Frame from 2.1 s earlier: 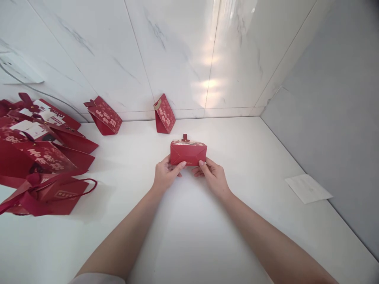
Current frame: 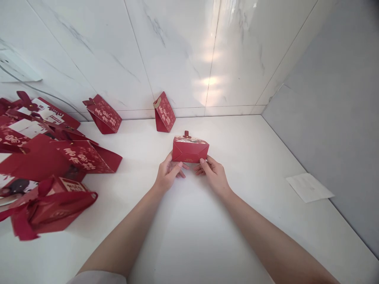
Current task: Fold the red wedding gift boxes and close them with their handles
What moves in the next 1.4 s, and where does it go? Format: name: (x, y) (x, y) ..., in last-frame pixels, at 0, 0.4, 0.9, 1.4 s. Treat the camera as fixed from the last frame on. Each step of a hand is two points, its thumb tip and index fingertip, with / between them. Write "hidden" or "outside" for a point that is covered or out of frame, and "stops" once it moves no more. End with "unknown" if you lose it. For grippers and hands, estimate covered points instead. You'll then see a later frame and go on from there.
red bride-and-groom gift box with flower handle: (190, 150) (190, 150) (182, 151) (188, 153)
left hand: (182, 162)/(180, 149) (177, 158)/(177, 148) stops

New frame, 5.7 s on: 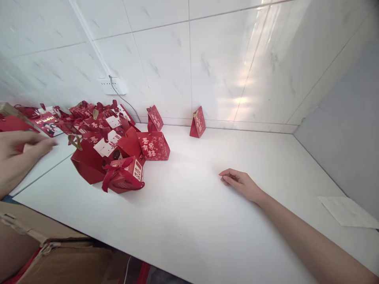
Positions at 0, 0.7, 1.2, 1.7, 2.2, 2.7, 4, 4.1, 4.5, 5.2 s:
red and white cartoon-couple gift box with loop handle: hidden hidden (224, 142) (224, 155) (228, 163) (229, 168) (231, 168) (231, 168) (233, 170) (222, 154)
right hand: (225, 177)/(221, 177) (225, 175)/(220, 175) (237, 161)/(232, 160) (236, 161)/(239, 159) (240, 164)/(249, 149) (238, 141)/(230, 144) (238, 150)/(231, 139) (238, 150)/(232, 140) (240, 147)/(231, 143) (232, 153)/(228, 147)

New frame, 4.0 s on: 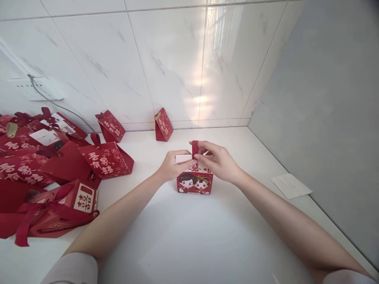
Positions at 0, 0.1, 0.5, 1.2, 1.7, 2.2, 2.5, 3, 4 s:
red and white cartoon-couple gift box with loop handle: (195, 176) (195, 176) (197, 178) (189, 159) (190, 156) (187, 153) stops
left hand: (197, 162)/(195, 163) (198, 163)/(194, 165) (199, 167)/(196, 166) (177, 147)/(187, 147) (175, 148)/(183, 149) stops
right hand: (198, 156)/(190, 145) (198, 156)/(191, 145) (199, 152)/(191, 149) (197, 157)/(194, 151) (197, 164)/(196, 146) (195, 167)/(196, 148) stops

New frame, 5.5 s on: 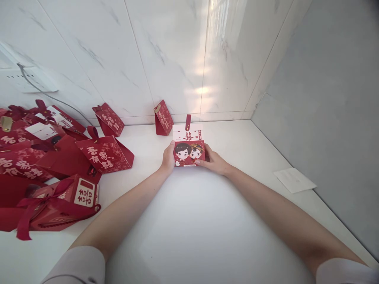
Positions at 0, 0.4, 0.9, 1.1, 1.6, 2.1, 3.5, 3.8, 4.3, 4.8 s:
left hand: (173, 141)/(183, 142) (172, 140)/(179, 142) (178, 146)/(182, 134) (186, 152)/(186, 134) (182, 147)/(187, 139) (183, 148)/(183, 137) stops
right hand: (197, 163)/(197, 142) (198, 165)/(201, 138) (199, 162)/(201, 139) (199, 160)/(195, 146) (198, 165)/(188, 158) (199, 164)/(188, 156) stops

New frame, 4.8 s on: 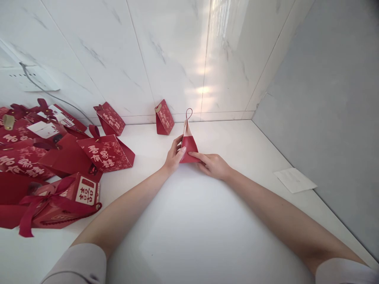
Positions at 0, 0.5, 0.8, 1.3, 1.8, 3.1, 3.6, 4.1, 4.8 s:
left hand: (184, 147)/(184, 136) (184, 147)/(184, 136) (184, 147)/(184, 136) (184, 147)/(184, 136) (184, 147)/(184, 136) (185, 145)/(183, 139) (168, 140)/(186, 138) (174, 140)/(184, 139) (173, 140)/(185, 139)
right hand: (200, 163)/(190, 154) (200, 163)/(190, 154) (200, 163)/(190, 154) (200, 163)/(190, 154) (200, 163)/(190, 154) (206, 149)/(207, 136) (198, 157)/(198, 147) (200, 154)/(198, 146) (200, 154)/(198, 146)

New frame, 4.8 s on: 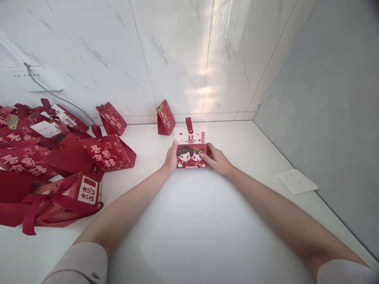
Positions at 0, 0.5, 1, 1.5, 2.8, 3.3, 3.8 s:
right hand: (201, 154)/(199, 146) (200, 154)/(200, 146) (201, 154)/(200, 146) (201, 154)/(200, 146) (199, 166)/(207, 135) (197, 168)/(199, 140) (197, 167)/(199, 140)

